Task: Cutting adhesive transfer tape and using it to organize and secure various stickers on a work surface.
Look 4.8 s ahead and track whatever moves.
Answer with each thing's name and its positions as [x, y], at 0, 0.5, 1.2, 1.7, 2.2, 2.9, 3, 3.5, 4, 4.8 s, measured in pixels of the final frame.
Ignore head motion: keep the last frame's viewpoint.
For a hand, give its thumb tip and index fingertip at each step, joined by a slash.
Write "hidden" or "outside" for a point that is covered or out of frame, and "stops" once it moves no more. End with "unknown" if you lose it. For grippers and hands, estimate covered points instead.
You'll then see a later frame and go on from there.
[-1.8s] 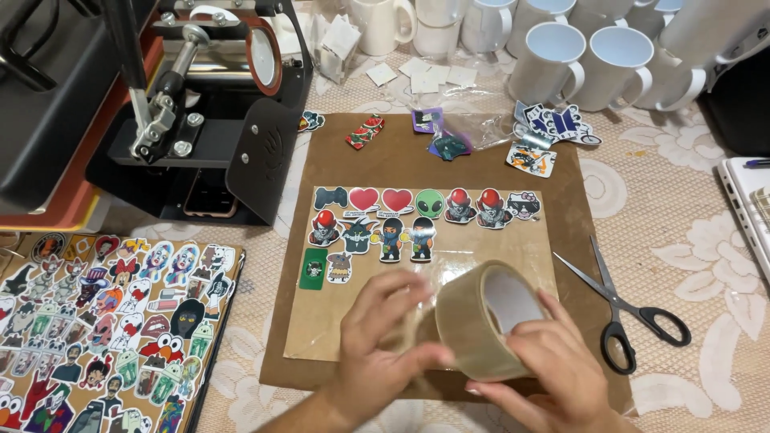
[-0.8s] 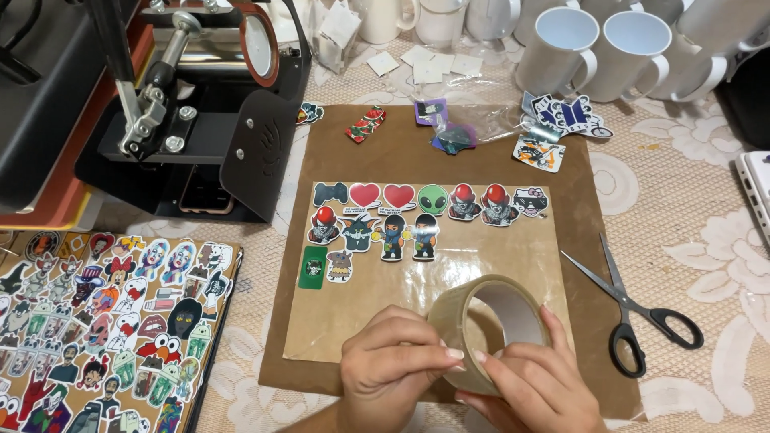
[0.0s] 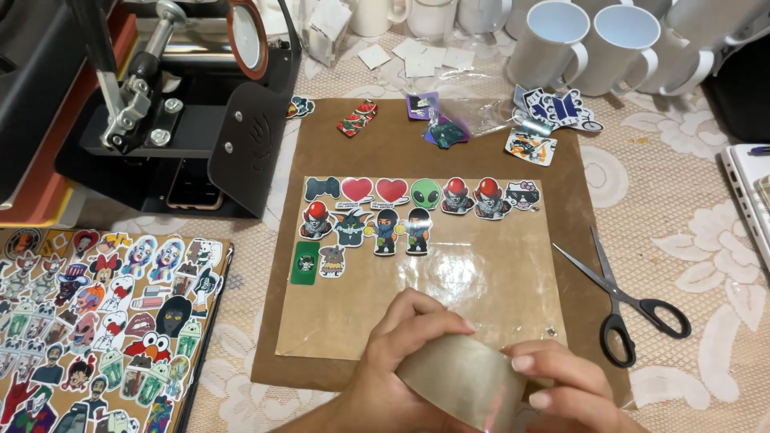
roll of clear tape: [463, 379] [464, 381] [464, 383] [465, 383] [465, 384] [466, 383] [466, 382] [464, 382] [467, 373] [516, 321]
left hand: outside/[471, 329] [490, 421]/[476, 333] [493, 426]/[475, 336] [482, 413]/[472, 336] [488, 422]/[474, 337] [483, 409]/[474, 332] [484, 416]/[475, 334] [482, 413]/[474, 334] [455, 424]/[450, 321] [440, 329]/[446, 320]
right hand: [556, 420]/[541, 400] [528, 414]/[530, 405] [549, 428]/[534, 410] [551, 421]/[535, 412] [549, 417]/[538, 412] [546, 422]/[540, 413] [538, 419]/[537, 411] [541, 415]/[538, 410] [552, 432]/[510, 352] [500, 350]/[483, 357]

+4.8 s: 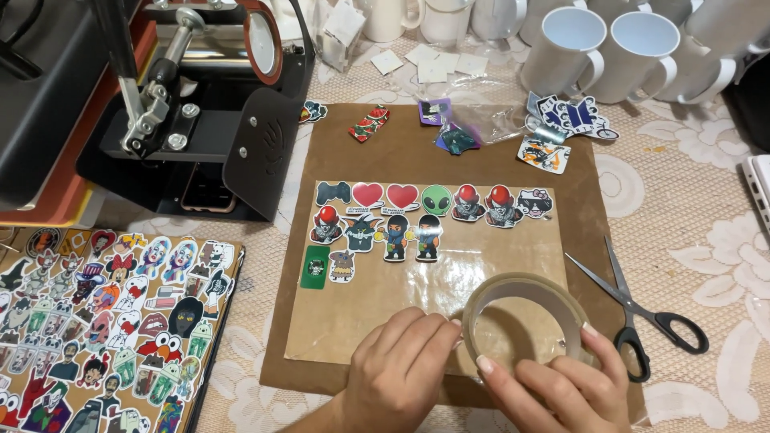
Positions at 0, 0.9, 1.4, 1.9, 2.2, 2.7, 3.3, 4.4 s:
roll of clear tape: [523, 330] [477, 366] [460, 384] [462, 387] [463, 389] [462, 387] [460, 385] [495, 325]
left hand: [447, 336]/[453, 327] [464, 418]/[468, 316] outside/[484, 341] outside/[488, 347] outside/[489, 349] outside/[487, 347] outside/[486, 345] [457, 344]/[446, 297]
right hand: [507, 358]/[490, 365] [513, 432]/[520, 348] [511, 376]/[511, 361] [516, 370]/[508, 369] [526, 368]/[516, 376] [514, 373]/[510, 369] [511, 372]/[507, 367] [497, 372]/[501, 342]

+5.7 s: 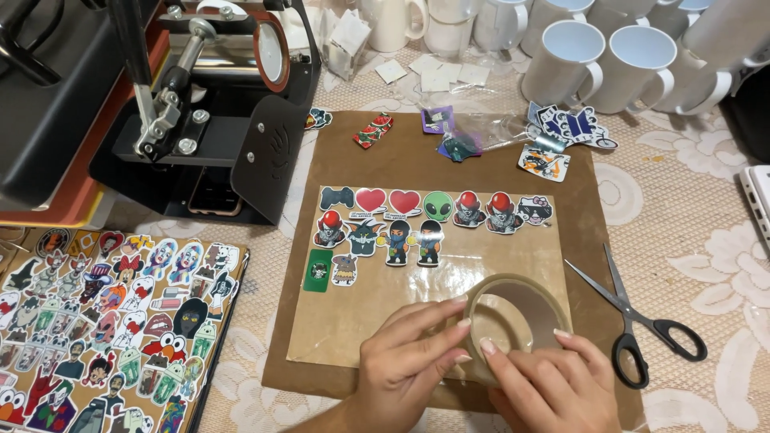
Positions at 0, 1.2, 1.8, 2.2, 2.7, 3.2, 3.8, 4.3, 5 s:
roll of clear tape: [516, 328] [504, 336] [497, 343] [505, 337] [505, 341] [503, 342] [506, 337] [507, 309] [488, 341]
left hand: [463, 350]/[466, 323] [459, 346]/[463, 321] [450, 335]/[451, 340] [416, 299]/[455, 283] [451, 331]/[454, 283] [463, 332]/[463, 325] [446, 340]/[455, 338] [482, 292]/[478, 289] [539, 266]/[549, 280]
right hand: [495, 380]/[490, 347] [501, 382]/[492, 351] [485, 393]/[489, 351] [494, 377]/[511, 334] [491, 384]/[508, 340] [483, 390]/[495, 343] [487, 372]/[509, 324] [478, 363]/[518, 278] [471, 315]/[492, 305]

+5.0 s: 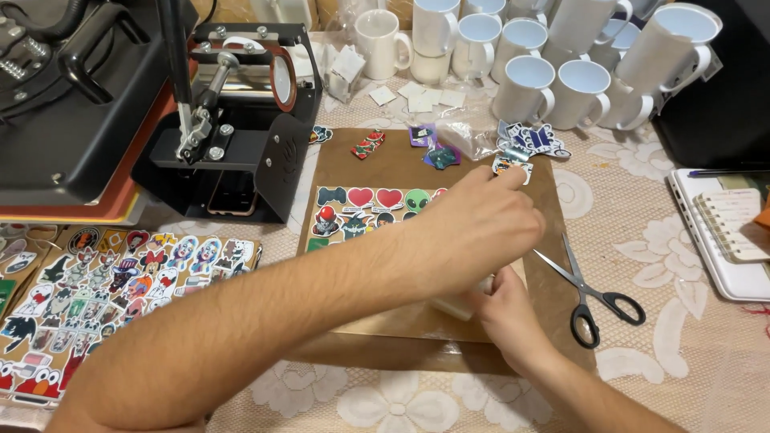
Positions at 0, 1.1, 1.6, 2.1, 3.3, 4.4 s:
roll of clear tape: [464, 300] [465, 282] [464, 279] [465, 276] [466, 276] [473, 273]
black-handled scissors: [582, 286] [602, 307] [612, 315] [579, 267] [582, 258] [584, 257]
left hand: [501, 236]/[507, 246] [501, 207]/[513, 221] [518, 201]/[521, 215] [516, 199]/[521, 212] [522, 198]/[523, 214] [275, 144]/[276, 142]
right hand: [451, 282]/[468, 275] [611, 323]/[601, 300] [593, 360]/[594, 315] [571, 317]/[572, 273] [572, 304]/[564, 263] [578, 299]/[571, 257]

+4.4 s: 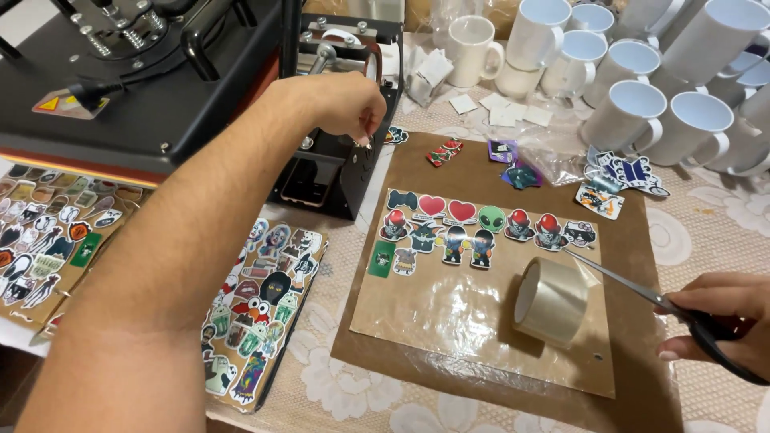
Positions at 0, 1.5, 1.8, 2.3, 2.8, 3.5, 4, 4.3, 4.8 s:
black-handled scissors: [674, 309] [671, 297] [681, 286] [679, 315] [653, 290] [655, 292] stops
small piece of clear tape: hidden hidden hidden hidden hidden [591, 254] [351, 236] [355, 228] [354, 219]
left hand: [360, 141]/[361, 139] [595, 277]/[588, 254] [580, 270]/[586, 268] [593, 268]/[582, 269] [592, 261]/[582, 264] [607, 246]/[595, 245] [353, 236]/[346, 232] [357, 226]/[348, 226] [356, 216]/[342, 216]
right hand: [662, 355]/[658, 307] [666, 320]/[672, 296] [736, 279]/[715, 281] [676, 369]/[682, 319] [656, 348]/[656, 302] [651, 342]/[664, 312] [662, 341]/[653, 298] [654, 339]/[652, 299] [655, 339]/[654, 299]

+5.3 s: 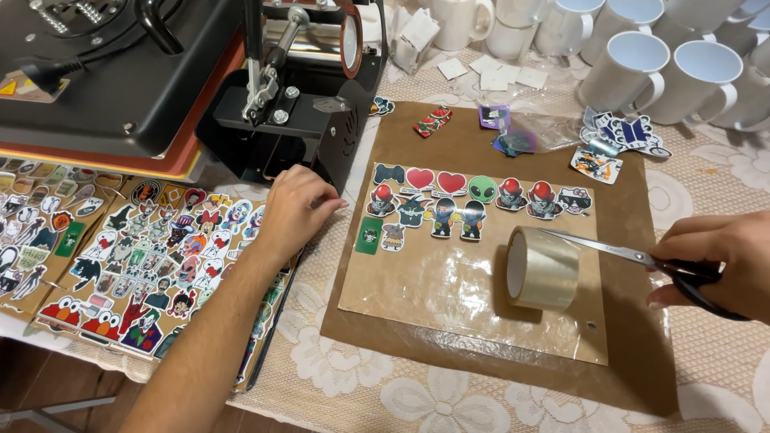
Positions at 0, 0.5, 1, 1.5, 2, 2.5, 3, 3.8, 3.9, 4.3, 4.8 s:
black-handled scissors: [651, 261] [653, 259] [651, 251] [696, 259] [627, 259] [624, 279] [588, 269] [684, 275] [687, 271] [689, 255] [686, 254]
left hand: [345, 205]/[332, 204] [342, 201]/[306, 167] [565, 245]/[567, 221] [568, 230]/[565, 230] [569, 232]/[563, 232] [565, 219]/[566, 223] [611, 215]/[607, 220] [615, 209]/[602, 215] [620, 211]/[605, 215] [616, 209]/[603, 213] [616, 205]/[605, 207]
right hand: [649, 301]/[651, 264] [650, 301]/[652, 262] [655, 269]/[657, 246] [683, 304]/[699, 261] [626, 309]/[640, 278] [549, 312]/[596, 291] [537, 275]/[573, 270] [667, 344]/[673, 294] [669, 338]/[673, 286] [675, 321]/[675, 267] [674, 322]/[666, 269]

